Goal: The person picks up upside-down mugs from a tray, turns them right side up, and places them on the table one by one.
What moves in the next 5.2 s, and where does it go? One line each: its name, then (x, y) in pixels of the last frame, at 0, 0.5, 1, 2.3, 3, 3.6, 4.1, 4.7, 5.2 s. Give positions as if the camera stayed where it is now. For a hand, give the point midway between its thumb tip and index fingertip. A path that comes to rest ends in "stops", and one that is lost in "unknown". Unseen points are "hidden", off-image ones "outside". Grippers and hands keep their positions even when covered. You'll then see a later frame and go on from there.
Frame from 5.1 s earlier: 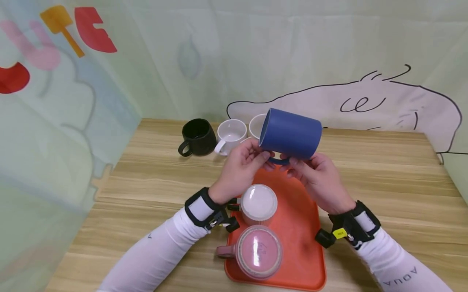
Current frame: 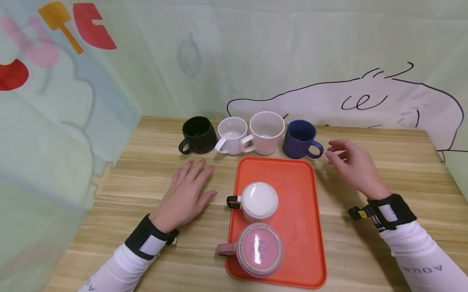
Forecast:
white ribbed mug with black handle: (259, 202) (259, 202) (259, 202) (259, 202) (262, 188) (272, 167) (284, 160) (288, 158) (292, 156)
right hand: (317, 149) (324, 165) (323, 182) (310, 204) (306, 200) (294, 184) (275, 182) (272, 176) (279, 180)

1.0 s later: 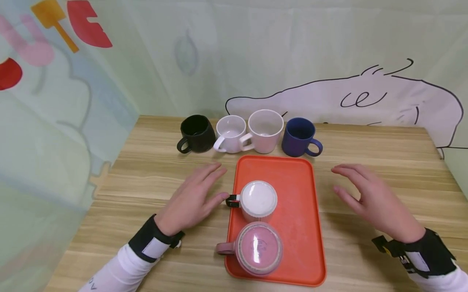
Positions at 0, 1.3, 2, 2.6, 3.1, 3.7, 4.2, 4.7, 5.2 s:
white ribbed mug with black handle: (257, 200) (259, 201) (261, 187) (271, 165) (283, 158) (287, 156) (291, 155) (313, 146) (336, 137)
left hand: (219, 181) (233, 199) (233, 188) (238, 172) (250, 168) (257, 172) (258, 173) (244, 169) (225, 167)
right hand: (322, 181) (310, 202) (306, 199) (293, 182) (274, 181) (271, 175) (278, 179) (300, 171) (328, 163)

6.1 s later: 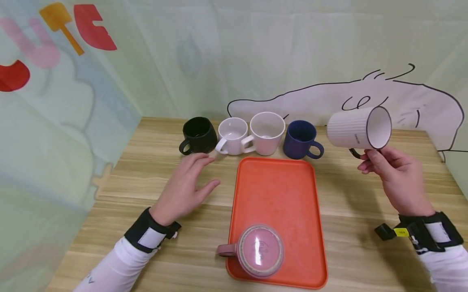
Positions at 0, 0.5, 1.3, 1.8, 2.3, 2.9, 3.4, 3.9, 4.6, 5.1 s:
white ribbed mug with black handle: (358, 129) (355, 130) (343, 136) (337, 140) (335, 141) (337, 142) stops
right hand: (354, 153) (355, 149) (347, 148) (342, 150) (341, 150) (342, 151) (343, 154) (345, 153) (353, 157) (333, 181)

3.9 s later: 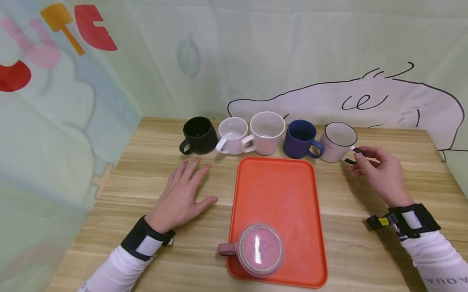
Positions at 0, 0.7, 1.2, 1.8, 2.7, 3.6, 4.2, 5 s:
pink ghost-pattern mug: (260, 250) (260, 250) (260, 250) (260, 250) (262, 245) (261, 198) (267, 160) (278, 156)
left hand: (205, 181) (210, 185) (222, 213) (227, 239) (231, 243) (229, 202) (239, 172) (257, 172)
right hand: (345, 153) (353, 156) (333, 180) (319, 204) (309, 212) (306, 204) (290, 190) (271, 180)

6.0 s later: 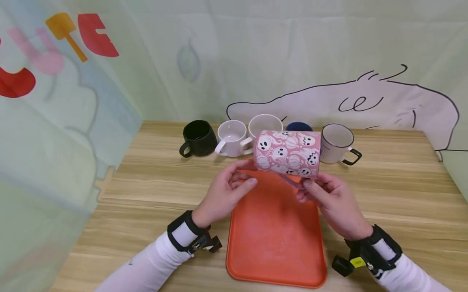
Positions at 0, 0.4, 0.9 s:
pink ghost-pattern mug: (287, 153) (294, 154) (321, 147)
left hand: (247, 172) (234, 167) (215, 163)
right hand: (291, 181) (306, 181) (336, 174)

